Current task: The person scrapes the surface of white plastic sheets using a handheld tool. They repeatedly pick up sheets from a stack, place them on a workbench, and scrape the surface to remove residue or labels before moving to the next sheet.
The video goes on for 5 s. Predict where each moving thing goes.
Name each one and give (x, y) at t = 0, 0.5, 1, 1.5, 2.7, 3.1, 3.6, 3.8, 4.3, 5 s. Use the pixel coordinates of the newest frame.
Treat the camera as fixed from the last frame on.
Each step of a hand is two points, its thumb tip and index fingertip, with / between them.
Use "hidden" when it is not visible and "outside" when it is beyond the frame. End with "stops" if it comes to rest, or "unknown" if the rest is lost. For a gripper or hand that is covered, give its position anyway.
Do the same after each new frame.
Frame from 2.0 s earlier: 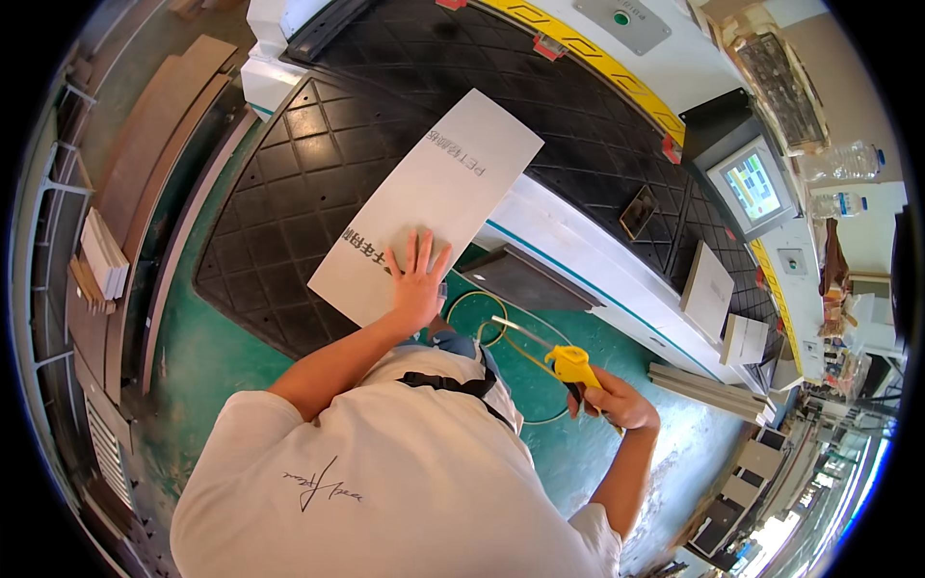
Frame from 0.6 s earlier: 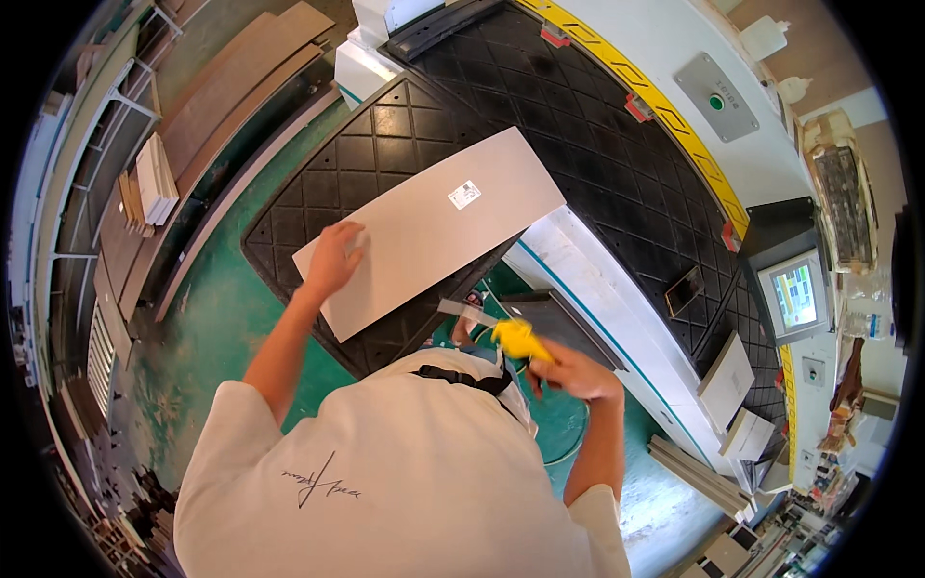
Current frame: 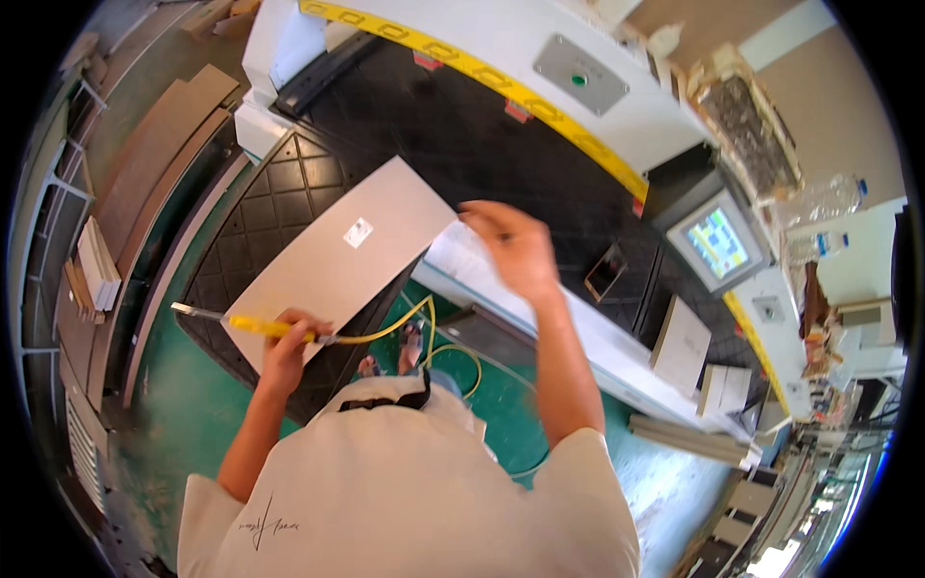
wide beige panel with label: (341, 257) (341, 257) (335, 272) (316, 277) (301, 284) (296, 301) (312, 299) (333, 272) (345, 273) (350, 275)
yellow air blow gun: (257, 327) (288, 382) (244, 398) (257, 378) (293, 383) (233, 426) (250, 292) (243, 285) (234, 301) (231, 299)
small metal scraper blade: hidden (652, 61) (419, 172) hidden (235, 301) (259, 282) (288, 259) (410, 148) (400, 164) (468, 224)
left hand: (304, 322)/(313, 325) (321, 391)/(318, 368) (263, 388)/(268, 401) (280, 375)/(283, 382) (301, 384)/(296, 386) (242, 400)/(250, 414) (261, 312)/(252, 321) (267, 301)/(243, 304) (267, 308)/(238, 323) (264, 303)/(237, 324)
right hand: (474, 222)/(473, 206) (652, 76)/(658, 64) (413, 169)/(411, 164) (412, 140)/(418, 135) (236, 305)/(234, 300) (317, 397)/(316, 395) (293, 259)/(292, 253) (408, 157)/(411, 155) (407, 155)/(401, 157) (473, 235)/(465, 231)

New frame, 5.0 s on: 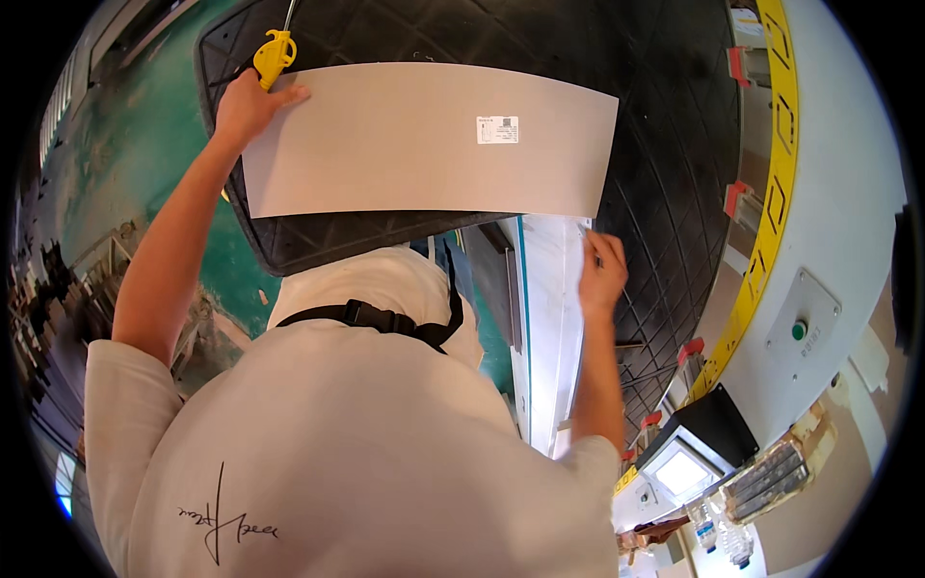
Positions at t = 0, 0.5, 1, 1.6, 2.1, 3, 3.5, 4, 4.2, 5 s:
wide beige panel with label: (434, 140) (430, 135) (419, 135) (424, 122) (424, 122) (425, 133) (439, 165) (441, 190) (428, 144) (457, 309)
yellow air blow gun: (273, 56) (273, 54) (315, 40) (141, 199) (320, 291) (533, 416) (420, 406) (464, 410) (467, 402) (371, 464)
small metal scraper blade: (588, 228) (613, 215) (481, 184) (375, 235) (807, 419) hidden hidden hidden hidden hidden
left hand: (308, 91)/(262, 87) (304, 88)/(264, 79) (328, 84)/(296, 72) (161, 207)/(161, 203) (321, 321)/(310, 294) (320, 105)/(326, 71) (361, 218)/(376, 183) (367, 228)/(431, 193) (339, 120)/(331, 83) (447, 302)/(418, 303)
right hand: (580, 241)/(579, 230) (617, 222)/(620, 219) (475, 192)/(481, 184) (367, 233)/(375, 230) (807, 427)/(816, 427) (512, 445)/(499, 412) (444, 437)/(431, 407) (469, 434)/(450, 408) (472, 427)/(444, 409) (353, 475)/(353, 448)

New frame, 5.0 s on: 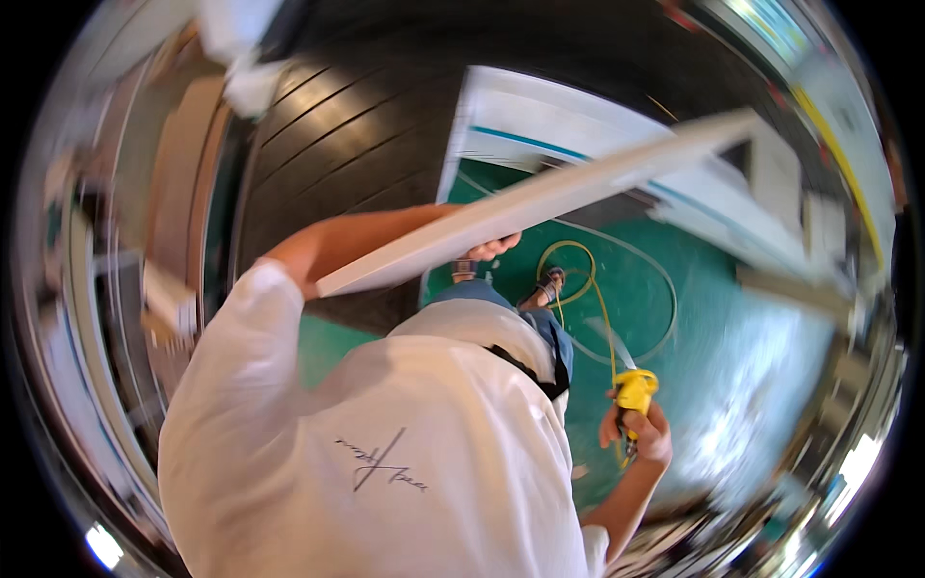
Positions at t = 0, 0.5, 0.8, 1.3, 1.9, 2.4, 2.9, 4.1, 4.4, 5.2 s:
wide beige panel with label: (535, 199) (671, 236) (724, 259) (822, 274) (834, 239) stops
yellow air blow gun: (634, 392) (649, 475) (675, 459) (782, 352) (815, 273) (799, 250) (761, 308) (305, 320) (225, 300) (186, 201)
left hand: (523, 205)/(523, 238) (625, 275)/(612, 305) (679, 272)/(663, 298) (813, 227)/(793, 230) (823, 216)/(815, 203) (804, 203)/(799, 185) (790, 255)/(786, 250) (442, 422)/(447, 418) (386, 417)/(391, 416) (207, 359)/(212, 358)
right hand: (625, 420)/(607, 398) (648, 489)/(649, 469) (665, 461)/(671, 447) (785, 335)/(783, 310) (810, 269)/(807, 267) (797, 252)/(802, 253) (754, 310)/(754, 300) (323, 333)/(319, 333) (229, 303)/(231, 309) (190, 216)/(194, 211)

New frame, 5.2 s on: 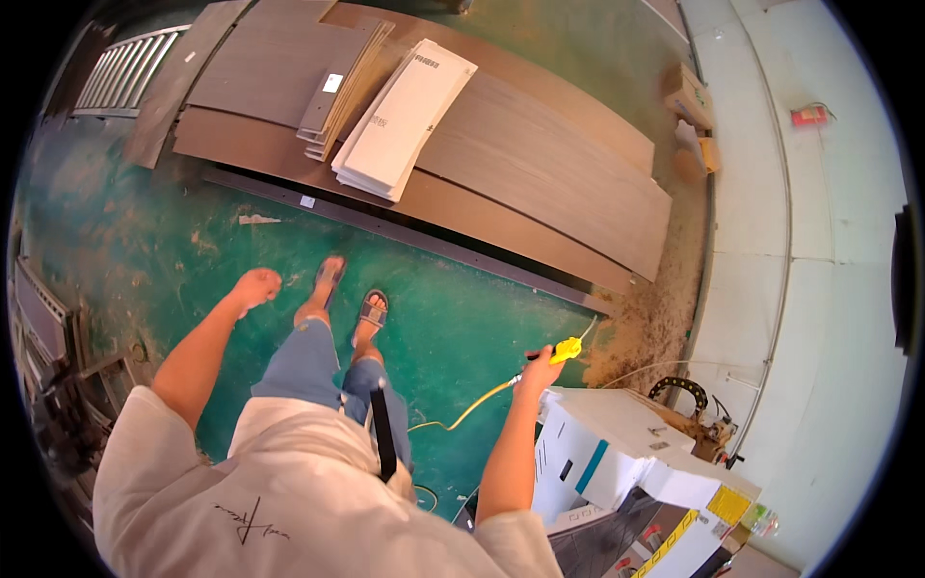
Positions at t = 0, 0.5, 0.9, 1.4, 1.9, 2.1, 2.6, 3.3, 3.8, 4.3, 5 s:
yellow air blow gun: (567, 350) (449, 219) (431, 181) (445, 211) (436, 284) (425, 304) (413, 413) (389, 552) (411, 559) outside outside
stack of white panels: (405, 120) (412, 123) (407, 137) (412, 157) (410, 223) (403, 237) (419, 318) (446, 515) (457, 525) (488, 522) (492, 523)
left hand: (282, 276)/(283, 279) (362, 132)/(347, 138) (354, 128)/(364, 151) (359, 166)/(372, 186) (392, 145)/(405, 165) (396, 154)/(414, 172) (442, 242)/(454, 260) (545, 493)/(527, 511) (546, 514)/(525, 520) (524, 539)/(519, 531) (524, 563)/(521, 540)
right hand: (542, 345)/(545, 343) (433, 208)/(432, 212) (422, 176)/(409, 183) (430, 214)/(415, 219) (417, 289)/(406, 290) (412, 305)/(405, 308) (411, 407)/(390, 420) (377, 545)/(361, 535) (406, 557)/(392, 548) outside outside

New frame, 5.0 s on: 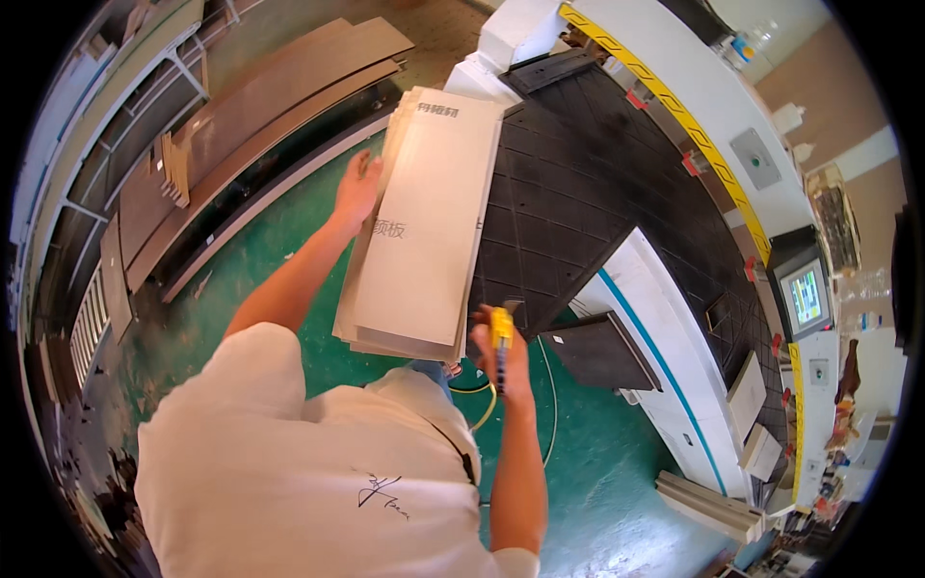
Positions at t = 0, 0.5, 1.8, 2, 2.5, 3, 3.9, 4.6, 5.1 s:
yellow air blow gun: (500, 328) (550, 355) (731, 323) (725, 301) (743, 261) (734, 254) (750, 297) (731, 283) (762, 314)
stack of white panels: (423, 224) (401, 162) stops
narrow white printed panel: hidden (463, 229) (624, 236) (620, 236) (611, 238) (605, 238) (630, 227) (641, 209) (644, 210)
left hand: (391, 160)/(386, 163) (466, 206)/(445, 180) (626, 209)/(621, 201) (598, 215)/(601, 202) (551, 203)/(545, 200) (544, 193)/(535, 191) (618, 249)/(637, 227) (650, 212)/(646, 195) (646, 217)/(649, 200)
right hand: (483, 328)/(491, 312) (475, 355)/(478, 344) (690, 372)/(672, 359) (684, 345)/(673, 359) (689, 303)/(677, 305) (672, 291)/(657, 289) (705, 334)/(693, 337) (679, 312)/(668, 312) (707, 338)/(697, 341)

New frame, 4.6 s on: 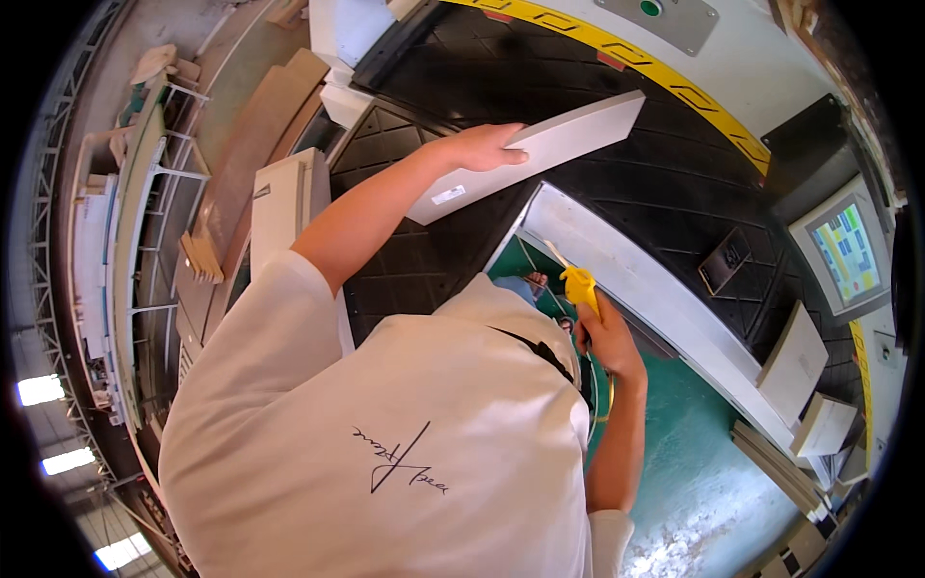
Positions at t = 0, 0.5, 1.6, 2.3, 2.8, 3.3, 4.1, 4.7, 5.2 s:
yellow air blow gun: (580, 288) (692, 327) (633, 214) (370, 217) (390, 236) (441, 208) (441, 208) hidden hidden
small metal scraper blade: hidden hidden hidden outside (613, 279) (715, 265) (656, 206) (640, 152) hidden
narrow white printed panel: (528, 152) (530, 152) (543, 195) (543, 195) (543, 195) (553, 192) (539, 174) stops
left hand: (526, 158)/(527, 131) (520, 168)/(530, 138) (550, 289)/(568, 262) (414, 230)/(414, 228) (422, 260)/(419, 282) (528, 236)/(528, 202) (550, 168)/(558, 134) unknown
right hand: (590, 298)/(580, 295) (656, 325)/(642, 329) (588, 238)/(597, 214) outside (626, 276)/(628, 270) (700, 282)/(705, 280) (655, 210)/(656, 204) (654, 153)/(647, 148) (652, 255)/(646, 255)

